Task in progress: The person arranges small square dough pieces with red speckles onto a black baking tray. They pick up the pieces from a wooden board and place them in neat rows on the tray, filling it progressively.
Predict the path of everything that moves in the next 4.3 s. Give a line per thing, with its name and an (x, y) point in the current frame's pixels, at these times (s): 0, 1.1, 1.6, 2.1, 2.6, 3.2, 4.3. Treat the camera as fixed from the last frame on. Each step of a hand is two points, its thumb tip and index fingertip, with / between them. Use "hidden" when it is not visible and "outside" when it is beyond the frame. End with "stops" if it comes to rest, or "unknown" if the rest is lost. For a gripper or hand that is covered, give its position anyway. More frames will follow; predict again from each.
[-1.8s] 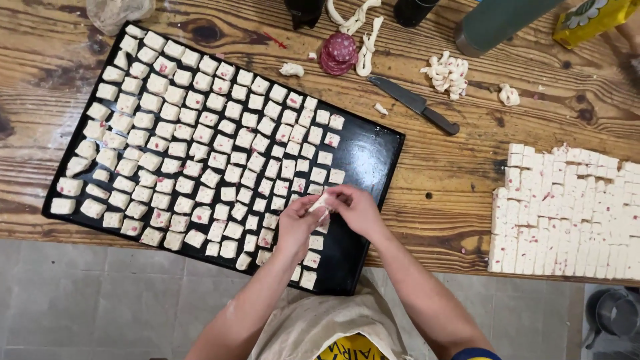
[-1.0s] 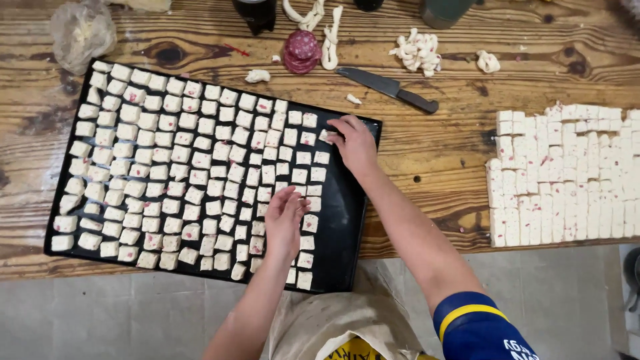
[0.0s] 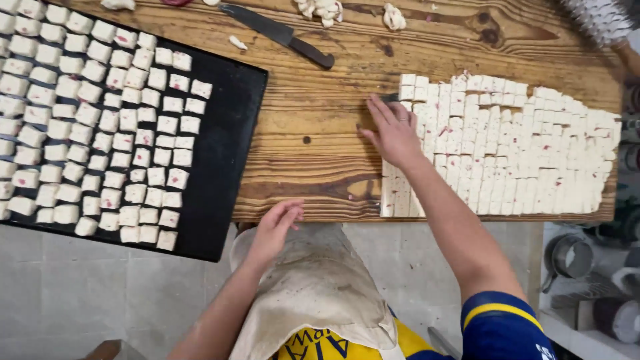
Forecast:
square dough piece: hidden (315, 116) (204, 68) stops
strip of dough pieces: hidden (299, 153) (173, 241) (160, 267) (172, 264) (189, 245) (189, 245)
bunch of dough pieces: hidden hidden hidden hidden hidden (356, 202) (396, 193)
left hand: (295, 210)/(303, 201) (303, 154)/(305, 147) (171, 241)/(172, 226) (156, 273)/(162, 253) (167, 266)/(169, 249) (167, 248)/(168, 231) (381, 211)/(381, 189)
right hand: (360, 132)/(359, 104) (304, 118)/(305, 107) (185, 77)/(198, 67) (177, 236)/(179, 227) (170, 239)/(171, 233) (181, 210)/(184, 201) (384, 195)/(397, 182)

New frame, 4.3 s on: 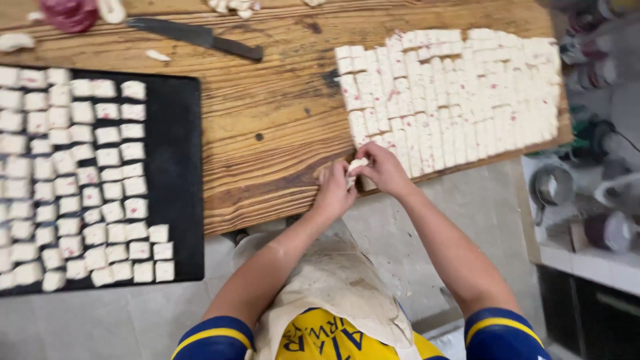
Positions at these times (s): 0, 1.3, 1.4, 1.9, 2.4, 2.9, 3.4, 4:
bunch of dough pieces: (356, 167) (123, 194) (144, 202) (23, 270) outside (17, 266) (52, 235) (77, 215)
square dough piece: hidden (184, 168) (191, 161) (189, 183) (165, 215) stops
left hand: (352, 189)/(346, 168) (174, 189)/(166, 166) (190, 196)/(183, 170) (82, 239)/(85, 216) (58, 273)/(66, 250) (90, 246)/(88, 232) (115, 227)/(117, 214) (135, 209)/(131, 200)
right hand: (349, 172)/(358, 157) (174, 168)/(174, 152) (178, 163)/(178, 146) (182, 186)/(179, 173) (150, 218)/(152, 192) (153, 200)/(160, 187) (124, 200)/(128, 188) (138, 156)/(141, 146)

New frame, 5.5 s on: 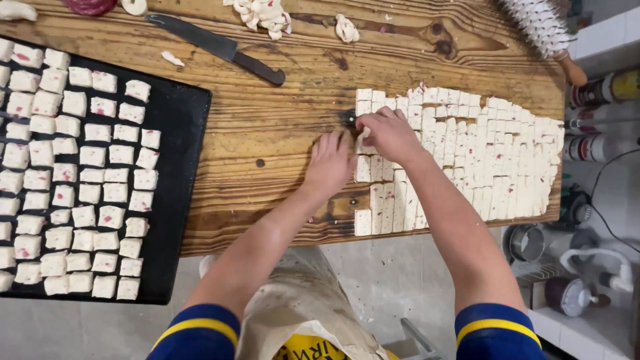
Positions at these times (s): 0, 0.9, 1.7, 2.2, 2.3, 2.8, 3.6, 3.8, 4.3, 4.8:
square dough piece: hidden (215, 131) (162, 100) stops
strip of dough pieces: (364, 140) (208, 186) (128, 189) hidden hidden hidden hidden hidden hidden hidden
square dough piece: hidden hidden hidden (138, 269) (138, 293) (145, 292) (157, 289) stops
short dough strip: hidden (334, 140) (334, 140) (334, 140) (334, 140) (334, 140) (334, 140) (334, 140) (334, 140) (308, 146)
square dough piece: hidden hidden hidden hidden hidden hidden (288, 233) (178, 272) (162, 270) (162, 270)
square dough piece: hidden hidden hidden hidden hidden hidden (317, 214) (231, 247) (165, 251) (166, 251)
left hand: (355, 159)/(349, 141) (211, 186)/(212, 174) (128, 197)/(121, 185) outside outside (183, 261)/(196, 253) (295, 238)/(297, 228) (186, 277)/(178, 265) (167, 272)/(142, 259) (228, 235)/(220, 212)
right hand: (361, 143)/(362, 132) (206, 132)/(201, 120) (137, 99)/(139, 87) (119, 269)/(126, 259) (119, 291)/(130, 282) (298, 209)/(305, 186) (317, 218)/(317, 210) (230, 252)/(230, 238) (166, 249)/(169, 233) (298, 153)/(310, 140)

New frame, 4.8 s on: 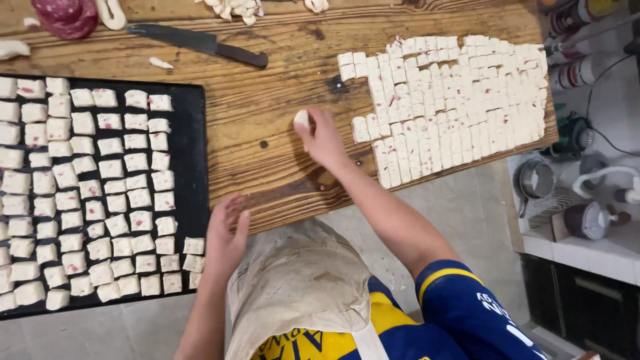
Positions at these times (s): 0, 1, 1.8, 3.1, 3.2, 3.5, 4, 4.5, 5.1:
short dough strip: (302, 121) (184, 241) hidden hidden hidden hidden hidden hidden hidden
bunch of dough pieces: (352, 66) (352, 66) (352, 66) (342, 84) (325, 99) (257, 155) (156, 204) (171, 184) (177, 166)
left hand: (247, 215)/(235, 195) (180, 250)/(173, 239) (174, 234)/(175, 228) (343, 83)/(345, 81) (327, 95)/(329, 93) (272, 161)/(253, 145) (142, 211)/(149, 200) (157, 192)/(163, 184) (163, 170)/(157, 159)
right hand: (294, 128)/(302, 114) (172, 238)/(172, 226) (195, 163)/(193, 150) (351, 88)/(348, 69) (335, 103)/(332, 89) (265, 151)/(266, 141) (169, 178)/(166, 163) (167, 152)/(169, 148) (158, 143)/(156, 131)

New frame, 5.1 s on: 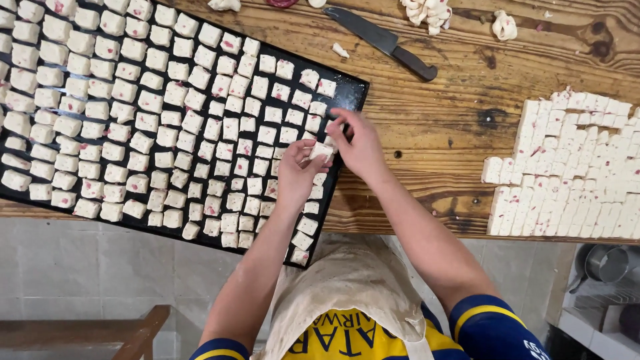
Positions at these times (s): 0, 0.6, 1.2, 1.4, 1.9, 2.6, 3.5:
black baking tray: (175, 126) (175, 126) (175, 126) (175, 126) (175, 126) (175, 126) (224, 114)
short dough strip: (493, 170) (493, 170) (424, 157) (343, 154) (327, 116) (345, 125) hidden
left hand: (320, 156)/(316, 143) (268, 199)/(271, 192) (312, 203)/(310, 185) (338, 171)/(333, 157) (323, 151)/(306, 130) (338, 134)/(340, 119) (174, 234)/(200, 228)
right hand: (328, 132)/(329, 120) (441, 138)/(450, 123) (419, 167)/(423, 153) (347, 150)/(347, 135) (334, 111)/(333, 94) (345, 130)/(345, 115) (334, 163)/(342, 148)

